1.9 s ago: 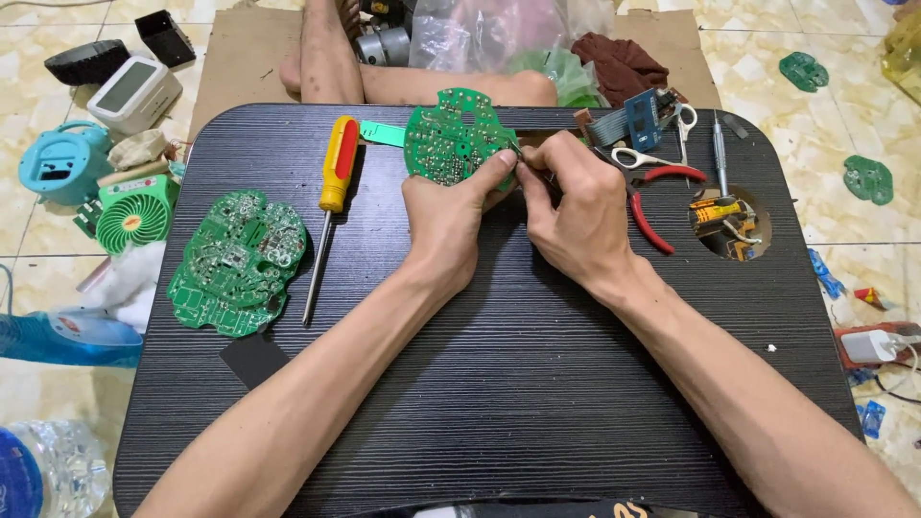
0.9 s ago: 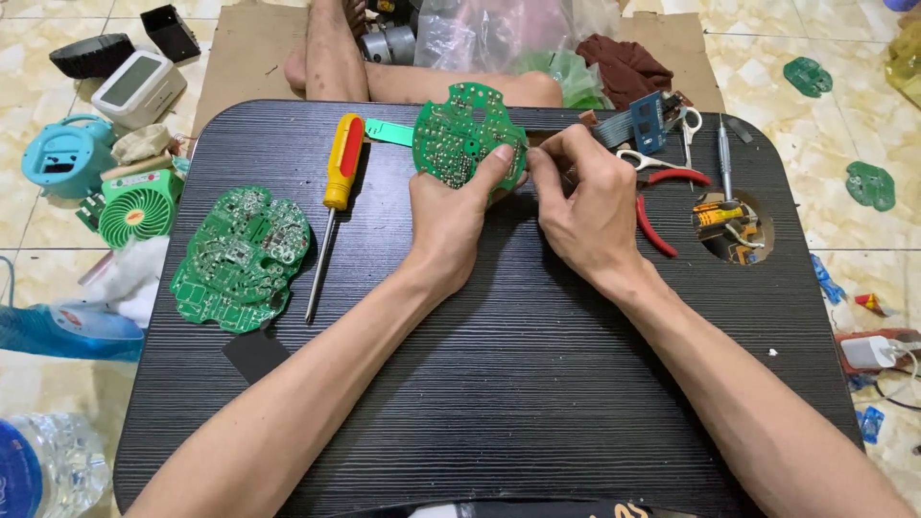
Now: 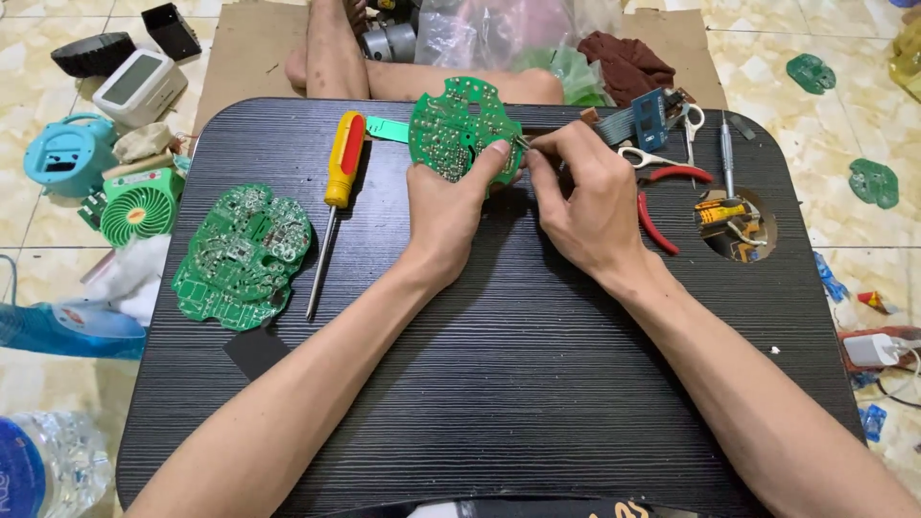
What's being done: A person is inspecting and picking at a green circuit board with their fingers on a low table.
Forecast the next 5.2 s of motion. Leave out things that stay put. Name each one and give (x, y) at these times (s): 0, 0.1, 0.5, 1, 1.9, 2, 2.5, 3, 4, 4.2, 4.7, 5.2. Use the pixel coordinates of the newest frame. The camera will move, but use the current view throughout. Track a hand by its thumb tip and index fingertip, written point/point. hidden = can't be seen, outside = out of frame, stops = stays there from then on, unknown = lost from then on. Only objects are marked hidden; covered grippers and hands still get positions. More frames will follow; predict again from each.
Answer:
green circuit board: (465, 131) (464, 134) (466, 129) (469, 129) (467, 133) (466, 130) (471, 131) (471, 131) (471, 133) (478, 116) stops
left hand: (507, 145)/(496, 146) (507, 147)/(496, 147) (510, 145)/(498, 149) (509, 146)/(496, 146) (513, 152)/(494, 148) (511, 151)/(492, 146) (521, 160)/(505, 164) (523, 154)/(507, 154) (508, 147)/(490, 135) (506, 137)/(491, 138) (499, 125)/(499, 134) (499, 123)/(508, 139)
right hand: (533, 150)/(527, 152) (527, 155)/(527, 157) (531, 150)/(526, 152) (535, 149)/(537, 135) (533, 149)/(523, 142) (534, 147)/(524, 142) (535, 149)/(528, 156) (534, 150)/(526, 150) (530, 151)/(523, 155) (536, 151)/(523, 149) (530, 161)/(536, 161) (531, 156)/(542, 166)

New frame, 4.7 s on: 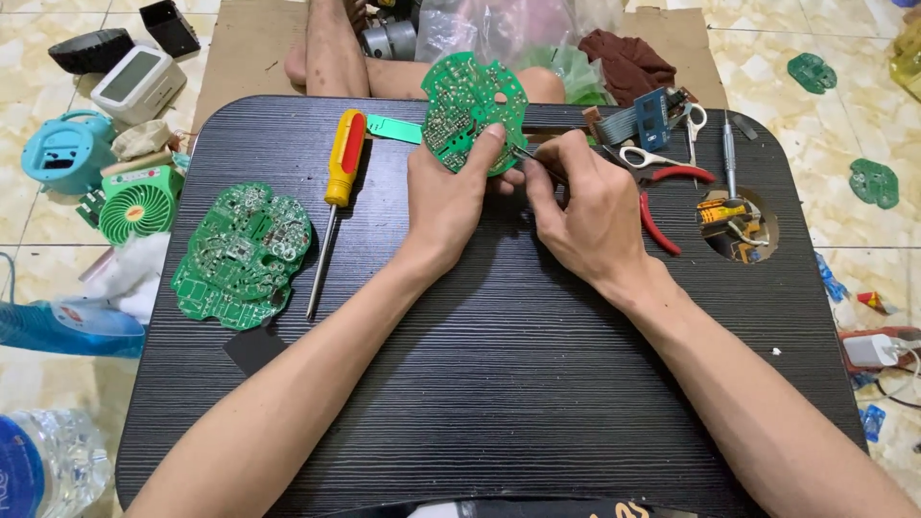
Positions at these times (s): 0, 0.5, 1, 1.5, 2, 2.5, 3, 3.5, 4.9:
left hand: (501, 125)/(500, 134) (501, 122)/(510, 139) (497, 120)/(507, 141) (501, 114)/(502, 135) (485, 129)/(491, 137) (485, 129)/(493, 144) (496, 125)/(500, 142) (490, 119)/(499, 139) (482, 123)/(499, 142)
right hand: (532, 161)/(538, 161) (533, 156)/(544, 165) (527, 159)/(533, 172) (527, 153)/(540, 163) (520, 165)/(535, 180) (516, 167)/(535, 180) (529, 156)/(539, 172) (528, 154)/(534, 161) (529, 154)/(532, 166)

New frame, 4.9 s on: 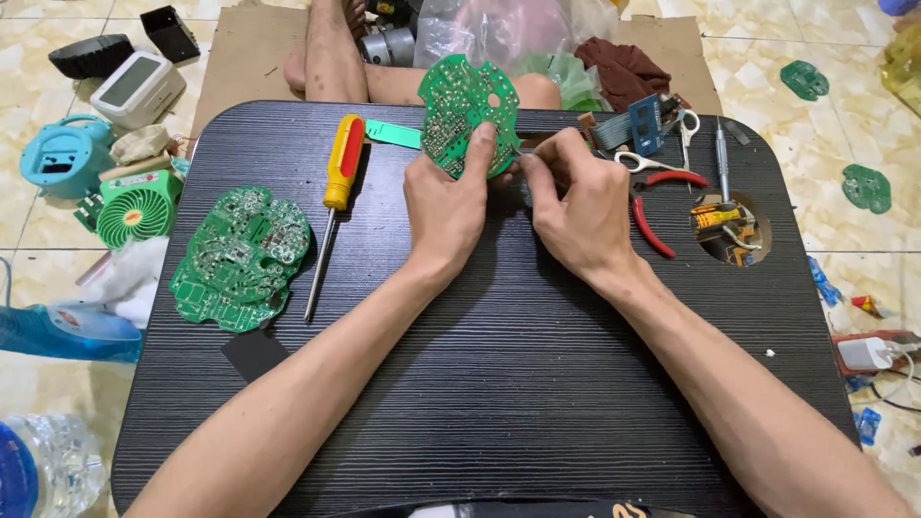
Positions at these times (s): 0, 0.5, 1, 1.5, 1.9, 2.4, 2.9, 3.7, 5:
small metal tweezers: (527, 152) (531, 147) (525, 160) (530, 152) (539, 140) (542, 138) (543, 141) (547, 163) (544, 153)
left hand: (482, 125)/(499, 143) (481, 125)/(494, 144) (484, 132)/(492, 158) (477, 128)/(493, 151) (486, 125)/(503, 151) (502, 122)/(494, 140) (474, 116)/(471, 126) (482, 123)/(463, 108) (502, 137)/(499, 131)
right hand: (529, 156)/(532, 168) (535, 152)/(538, 160) (523, 162)/(530, 171) (529, 159)/(532, 166) (544, 144)/(546, 154) (544, 144)/(545, 148) (542, 146)/(543, 151) (529, 159)/(540, 163) (533, 159)/(545, 171)

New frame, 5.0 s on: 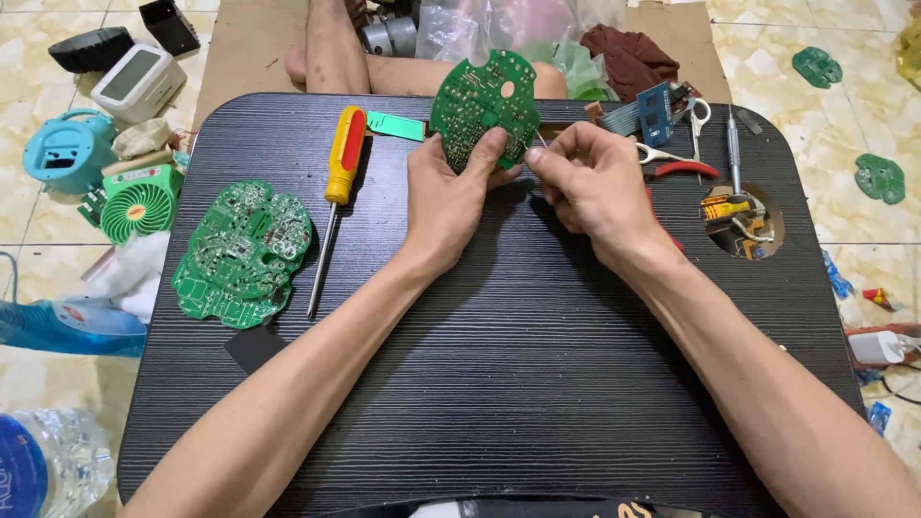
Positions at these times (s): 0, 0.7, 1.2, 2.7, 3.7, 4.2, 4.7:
green circuit board: (485, 111) (495, 114) (504, 114) (479, 106) (492, 111) (488, 99) (492, 102)
small metal tweezers: (544, 145) (554, 150) (543, 156) (546, 174) (544, 150) stops
right hand: (533, 152)/(546, 164) (543, 161)/(552, 165) (541, 170)/(545, 174) (532, 143)/(538, 163) (530, 159)/(545, 172) (531, 168)/(536, 162) (535, 154)/(530, 152)

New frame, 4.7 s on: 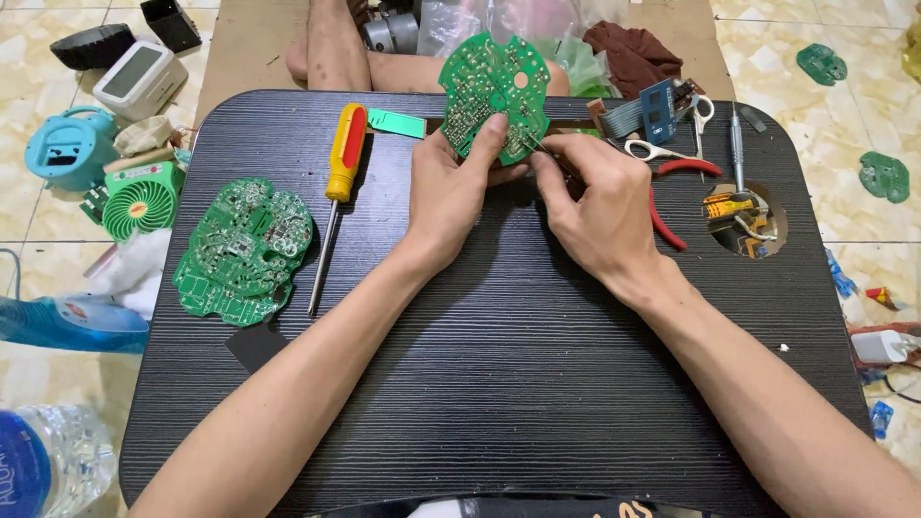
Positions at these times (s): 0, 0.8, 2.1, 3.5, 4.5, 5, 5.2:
right hand: (537, 151)/(532, 148) (544, 153)/(542, 152) (541, 151)/(537, 158) (537, 147)/(541, 152) (528, 155)/(539, 169) stops

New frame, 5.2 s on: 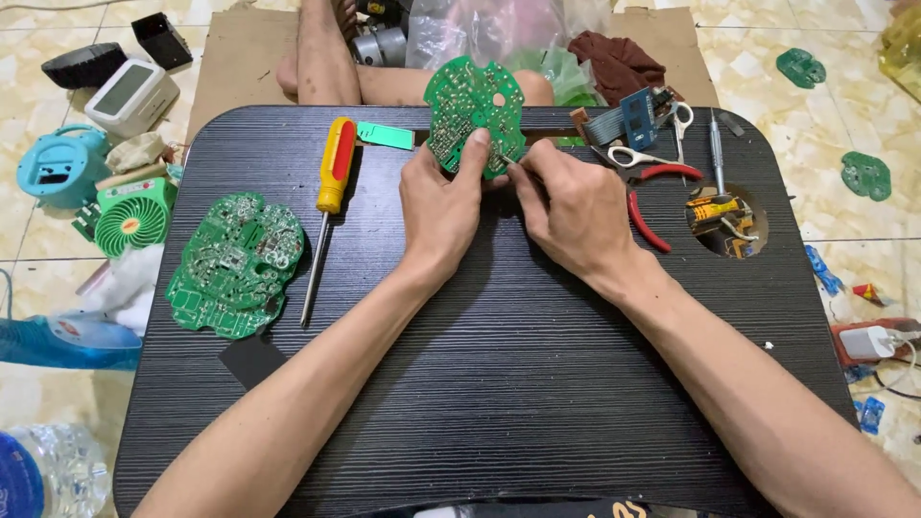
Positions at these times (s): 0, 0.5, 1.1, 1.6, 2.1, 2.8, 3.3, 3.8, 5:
small metal tweezers: (514, 161) (518, 154) (523, 154) (517, 152) (514, 163) (534, 132) (519, 146) (506, 165) (506, 169)
left hand: (484, 128)/(486, 145) (485, 130)/(491, 146) (477, 126)/(481, 146) (480, 121)/(486, 143) (477, 122)/(483, 147) (477, 119)/(484, 135) (483, 122)/(478, 143) (476, 105)/(475, 147) (475, 106)/(473, 153)
right hand: (511, 167)/(525, 175) (514, 159)/(524, 170) (519, 158)/(532, 171) (514, 156)/(521, 163) (508, 167)/(517, 180) (538, 135)/(539, 153) (518, 151)/(512, 147) (508, 169)/(512, 170) (504, 169)/(521, 185)

